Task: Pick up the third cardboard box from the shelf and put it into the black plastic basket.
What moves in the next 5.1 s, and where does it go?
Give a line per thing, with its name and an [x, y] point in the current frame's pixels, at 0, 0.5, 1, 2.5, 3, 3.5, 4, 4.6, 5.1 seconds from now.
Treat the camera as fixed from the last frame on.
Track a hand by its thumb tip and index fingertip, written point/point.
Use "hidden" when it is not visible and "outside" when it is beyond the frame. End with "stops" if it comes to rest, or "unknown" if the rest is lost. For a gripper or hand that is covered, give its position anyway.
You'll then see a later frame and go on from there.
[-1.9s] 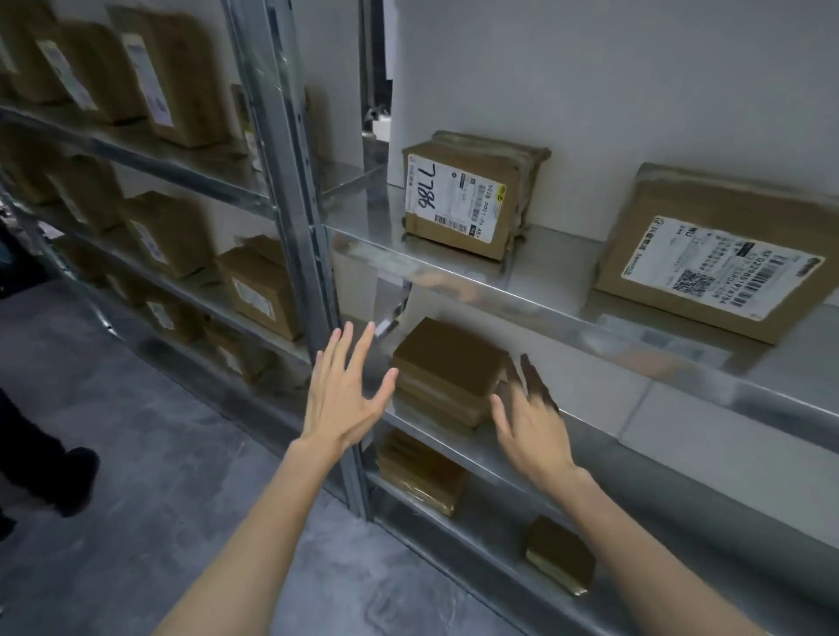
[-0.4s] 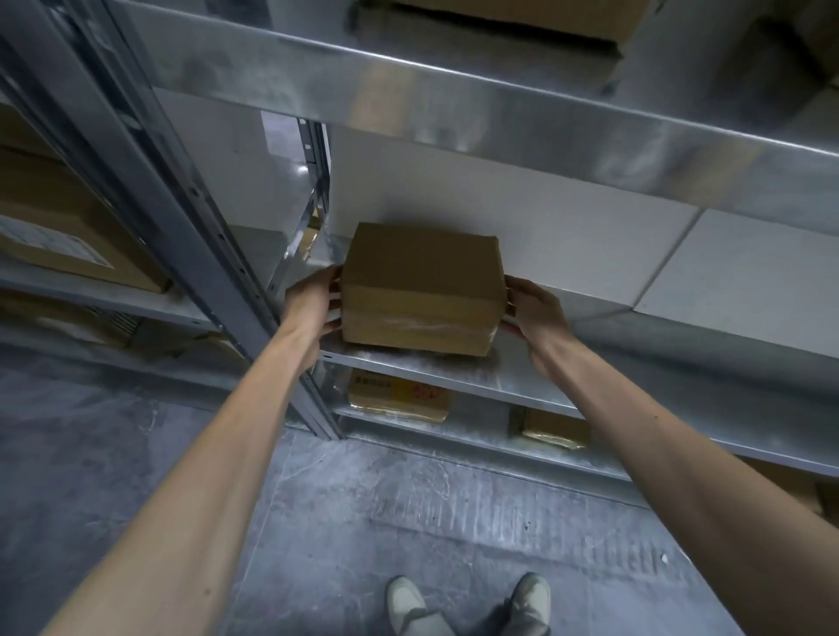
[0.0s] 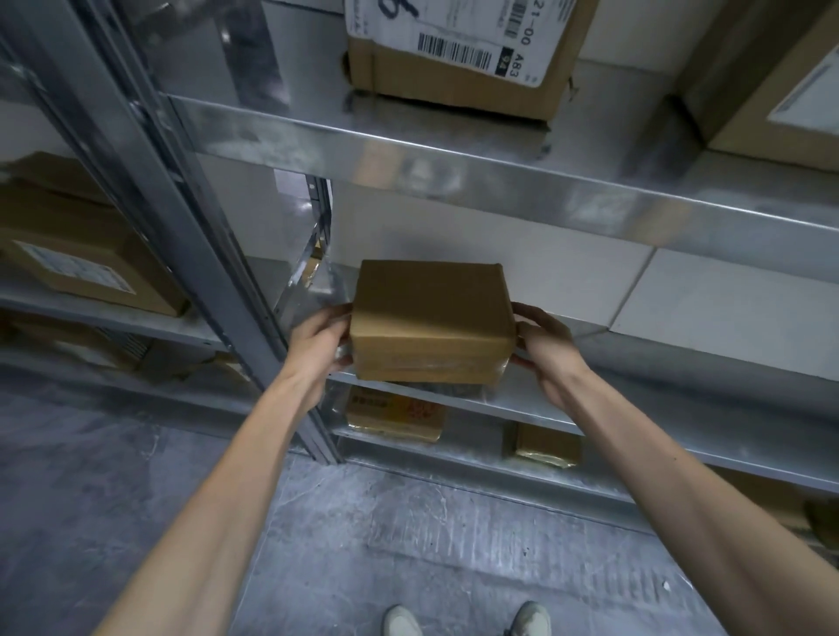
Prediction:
brown box with slanted white label: [431, 321] [439, 327] [439, 317] [432, 316] [419, 288] [404, 305] [397, 298] stops
left hand: [345, 320]/[354, 304] [348, 322]/[353, 298] [339, 322]/[349, 313] [337, 330]/[344, 297] [317, 298]/[334, 275] [326, 329]/[343, 303] [317, 366]/[314, 341] [343, 411]/[342, 393] [343, 408]/[335, 396]
right hand: [519, 327]/[504, 304] [532, 354]/[516, 316] [537, 336]/[529, 316] [531, 335]/[518, 299] [526, 342]/[502, 301] [479, 366]/[471, 318] [469, 402]/[464, 380] [439, 427]/[441, 412] [449, 414]/[447, 395]

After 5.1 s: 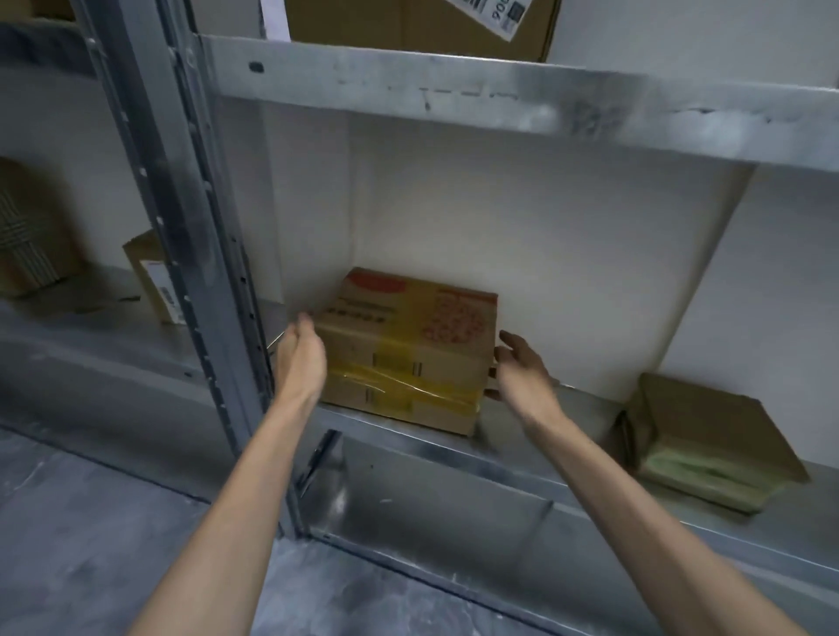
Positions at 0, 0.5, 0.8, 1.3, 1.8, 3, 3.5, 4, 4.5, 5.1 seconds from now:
red-printed box with yellow tape: [406, 350] [405, 354] [410, 339] [432, 334] [444, 342] [450, 347] [461, 335] [460, 335] [426, 348] [409, 339]
left hand: [301, 312]/[296, 313] [299, 327]/[318, 329] [309, 338]/[328, 335] [324, 332]/[345, 320] [331, 340]/[350, 339] [338, 328]/[355, 320] [347, 333]/[358, 343] [352, 327]/[373, 311] [330, 332]/[352, 325] [324, 303]/[323, 289]
right hand: [501, 344]/[495, 330] [508, 354]/[485, 336] [514, 356]/[498, 328] [539, 342]/[525, 331] [556, 347]/[534, 322] [566, 341]/[544, 321] [579, 328]/[556, 321] [577, 340]/[557, 311] [538, 370]/[516, 344] [544, 359]/[538, 328]

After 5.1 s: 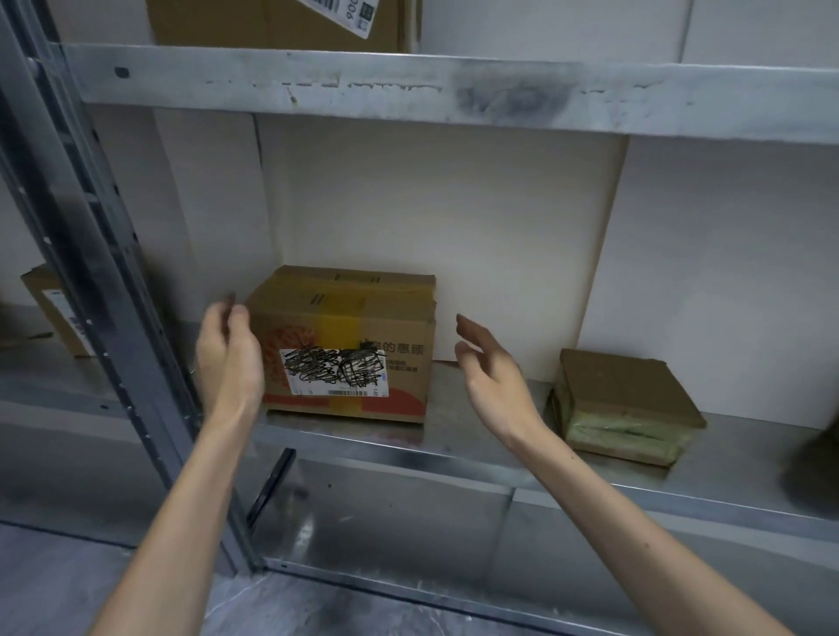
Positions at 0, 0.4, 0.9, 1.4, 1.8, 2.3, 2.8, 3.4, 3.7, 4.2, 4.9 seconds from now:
small box with lilac handwritten note: [627, 407] [627, 407] [627, 407] [633, 408] [628, 397] [628, 394] [636, 380] [632, 383] [633, 385] [626, 381] [599, 359]
left hand: [235, 306]/[237, 295] [452, 312]/[438, 261] [590, 340]/[575, 306] [580, 385]/[605, 392] [570, 384]/[592, 370] [570, 386]/[572, 366] [562, 377]/[579, 360] [571, 369]/[572, 364] [568, 376]/[586, 367] [564, 382]/[575, 353] [531, 347]/[545, 318]
right hand: [462, 342]/[456, 313] [558, 322]/[573, 275] [715, 357]/[710, 339] [706, 424]/[667, 419] [697, 421]/[670, 410] [705, 411]/[689, 385] [718, 408]/[700, 372] [708, 402]/[694, 372] [714, 405]/[693, 365] [715, 404]/[695, 362] [682, 381]/[670, 344]

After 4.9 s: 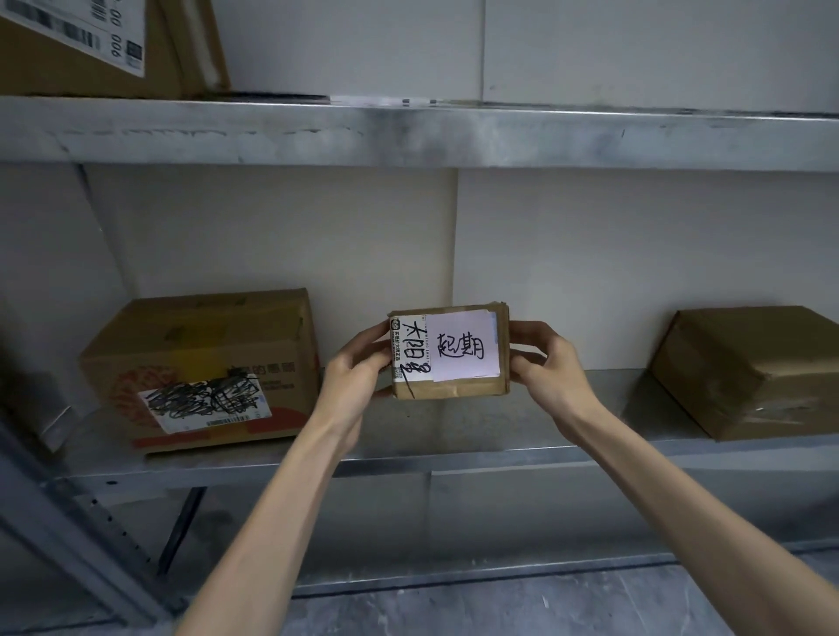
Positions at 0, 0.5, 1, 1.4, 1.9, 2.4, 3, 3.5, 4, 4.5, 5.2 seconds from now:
small box with lilac handwritten note: [450, 350] [662, 297] hidden hidden hidden hidden hidden hidden hidden hidden hidden
left hand: [388, 351]/[398, 322] [580, 290]/[583, 252] outside unknown
right hand: [515, 358]/[503, 328] [766, 326]/[736, 286] unknown

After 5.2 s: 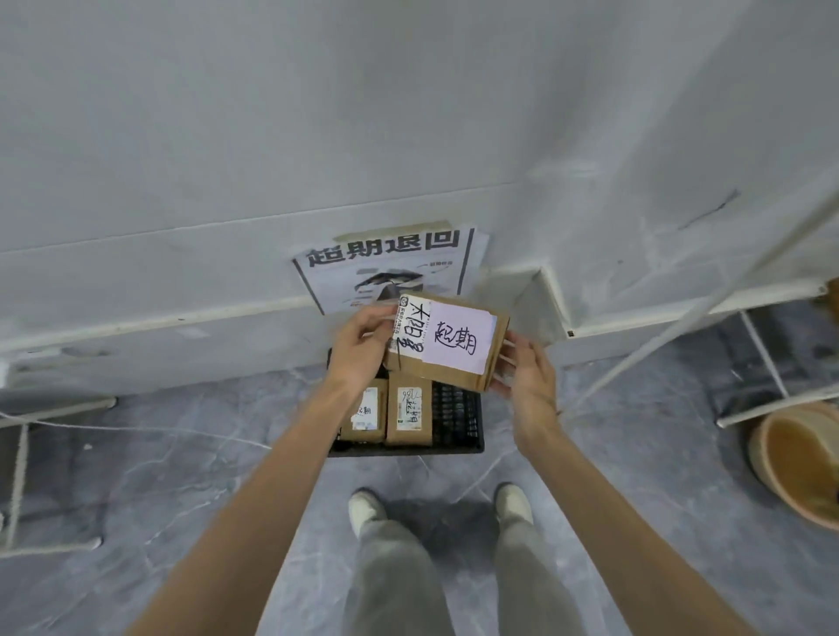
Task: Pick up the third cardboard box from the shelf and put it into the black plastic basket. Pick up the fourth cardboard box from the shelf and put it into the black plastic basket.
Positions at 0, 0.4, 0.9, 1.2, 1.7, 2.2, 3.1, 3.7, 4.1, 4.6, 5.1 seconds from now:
small box with lilac handwritten note: [446, 341] [458, 367] [458, 401] [450, 402] [455, 407] [457, 408] [451, 421] [457, 417] [467, 410] hidden hidden
left hand: [387, 323]/[401, 310] [421, 338]/[437, 332] [448, 377]/[457, 375] [439, 381]/[449, 376] [454, 390]/[458, 383] [445, 394]/[453, 381] [437, 420]/[446, 398] [432, 377]/[437, 350] [421, 322]/[414, 277] [226, 218]/[100, 98] unknown
right hand: [519, 339]/[499, 337] [500, 385]/[488, 381] [477, 416]/[468, 409] [463, 419]/[455, 414] [468, 420]/[459, 415] [460, 426]/[458, 423] [452, 423]/[444, 420] [452, 369]/[480, 363] [444, 306]/[486, 275] [363, 166]/[414, 33] unknown

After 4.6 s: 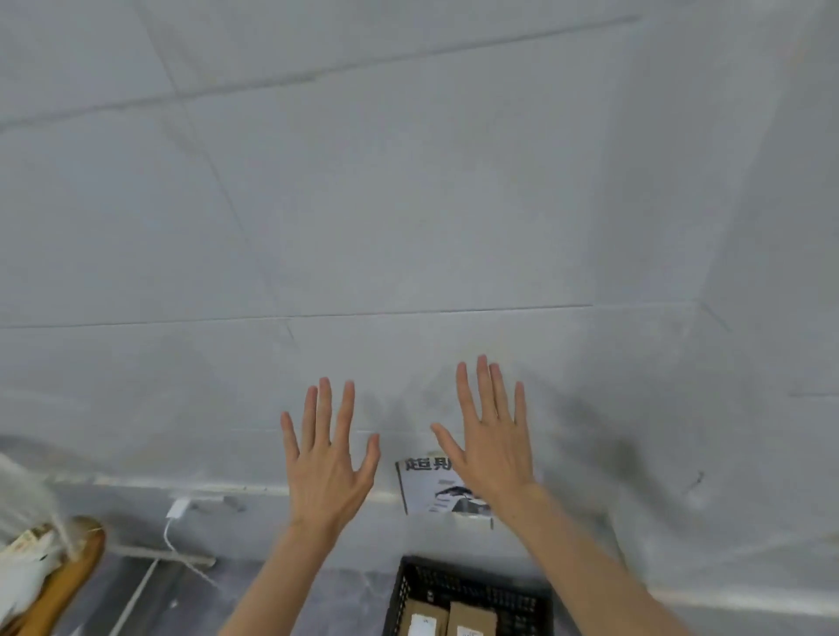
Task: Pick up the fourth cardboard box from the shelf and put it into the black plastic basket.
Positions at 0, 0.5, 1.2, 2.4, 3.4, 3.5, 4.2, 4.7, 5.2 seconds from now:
left hand: [372, 436]/[343, 387] outside unknown
right hand: [438, 420]/[468, 368] [204, 458]/[225, 343] unknown

